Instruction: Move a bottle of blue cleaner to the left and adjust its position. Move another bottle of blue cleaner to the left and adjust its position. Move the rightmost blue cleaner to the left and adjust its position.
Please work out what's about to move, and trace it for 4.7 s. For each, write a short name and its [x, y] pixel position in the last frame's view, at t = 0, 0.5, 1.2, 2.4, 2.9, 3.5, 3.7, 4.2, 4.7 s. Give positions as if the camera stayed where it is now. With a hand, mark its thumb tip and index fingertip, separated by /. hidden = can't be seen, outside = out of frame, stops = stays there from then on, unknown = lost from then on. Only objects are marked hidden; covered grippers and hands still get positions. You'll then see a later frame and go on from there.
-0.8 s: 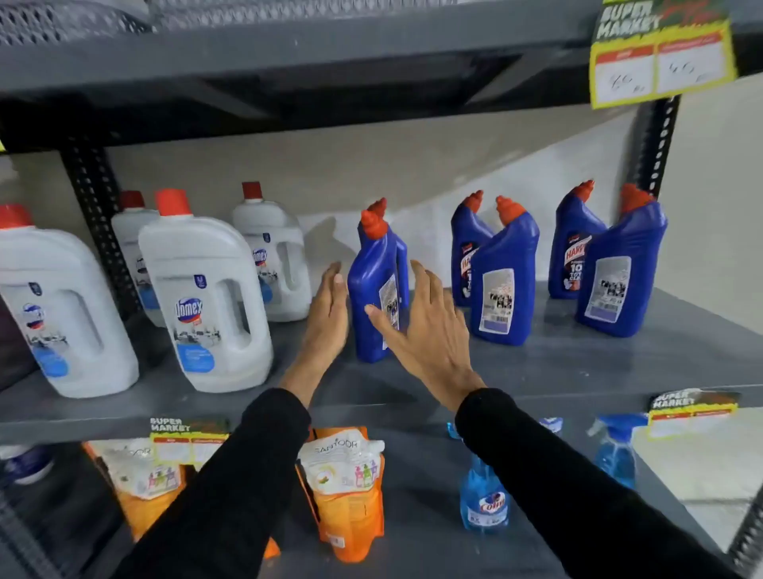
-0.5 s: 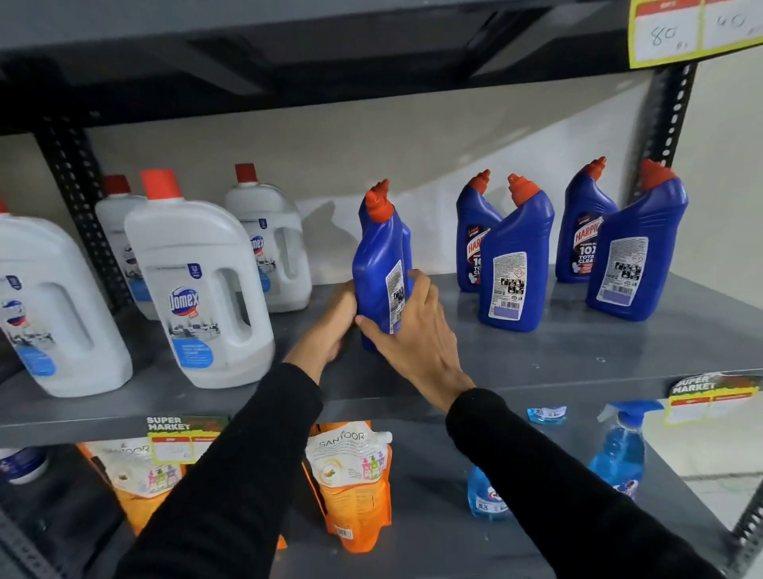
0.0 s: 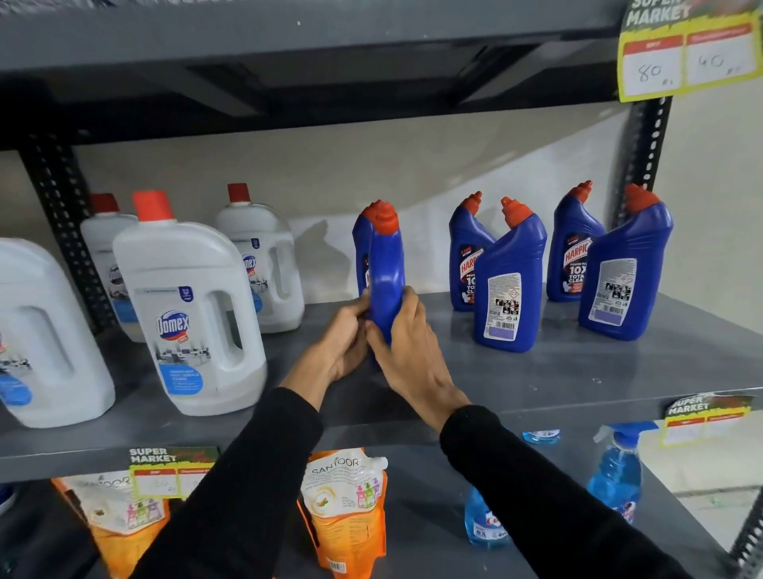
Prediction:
blue Harpic bottle with red cap: [386, 277] [377, 259] [384, 293] stops
blue Harpic bottle with red cap: [510, 284] [510, 284] [510, 284] [513, 237] [507, 261] [492, 278] [503, 280] stops
blue Harpic bottle with red cap: [625, 271] [625, 271] [625, 271] [625, 271] [625, 271] [625, 271] [625, 271] [619, 268] [659, 210]
left hand: [375, 300]/[398, 303] [372, 266]/[356, 269] [387, 306]/[362, 303] [524, 252]/[518, 253] [490, 260]/[495, 260] [470, 290]/[474, 285] [491, 263]/[467, 239] [605, 284]/[588, 268] [691, 231]/[667, 230]
right hand: [367, 322]/[398, 287] [396, 275]/[394, 252] [398, 317]/[397, 286] [524, 272]/[530, 240] [510, 306]/[522, 259] [510, 319]/[519, 284] [565, 283]/[578, 242] [614, 296]/[648, 265] [650, 255]/[657, 232]

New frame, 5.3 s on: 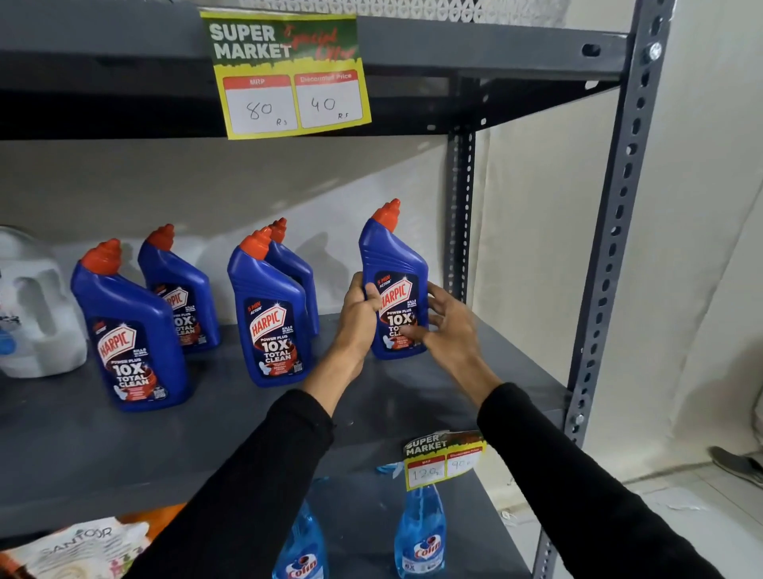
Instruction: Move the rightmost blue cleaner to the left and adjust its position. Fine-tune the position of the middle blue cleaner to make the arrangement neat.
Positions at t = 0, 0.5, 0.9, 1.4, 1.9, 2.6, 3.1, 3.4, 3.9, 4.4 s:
blue Harpic bottle with red cap: [395, 288] [394, 297] [395, 301] [410, 314] [414, 319] stops
left hand: [377, 290]/[385, 279] [384, 317]/[381, 309] [386, 347]/[376, 340] [399, 371]/[387, 360] [298, 352]/[275, 341] [257, 361]/[255, 352] [249, 373]/[249, 363] [216, 370]/[187, 339] [119, 386]/[111, 361] [114, 397]/[115, 382]
right hand: [398, 329]/[418, 289] [402, 345]/[412, 314] [404, 350]/[413, 326] [429, 372]/[434, 345] [386, 324]/[379, 280] [300, 361]/[305, 343] [305, 380]/[305, 360] [275, 376]/[265, 324] [163, 391]/[181, 349] [157, 395]/[171, 373]

